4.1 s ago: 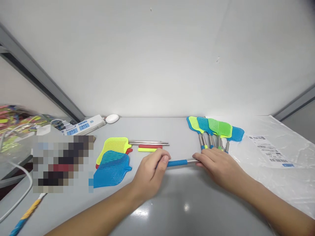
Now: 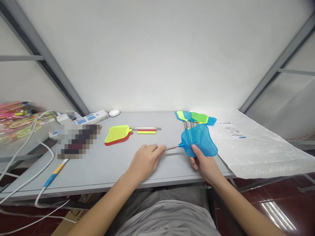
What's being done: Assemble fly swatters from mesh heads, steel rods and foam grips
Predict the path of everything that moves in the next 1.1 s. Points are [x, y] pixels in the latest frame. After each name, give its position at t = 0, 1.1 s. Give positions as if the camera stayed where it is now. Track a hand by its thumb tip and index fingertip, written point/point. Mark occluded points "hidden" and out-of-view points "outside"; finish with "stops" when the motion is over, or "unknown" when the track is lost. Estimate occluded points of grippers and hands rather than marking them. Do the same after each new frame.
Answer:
steel rod: [171, 147] [177, 155]
blue mesh swatter head: [198, 141] [206, 142]
left hand: [162, 154]/[165, 150] [168, 163]/[170, 158]
right hand: [194, 145]/[195, 156] [188, 153]/[187, 163]

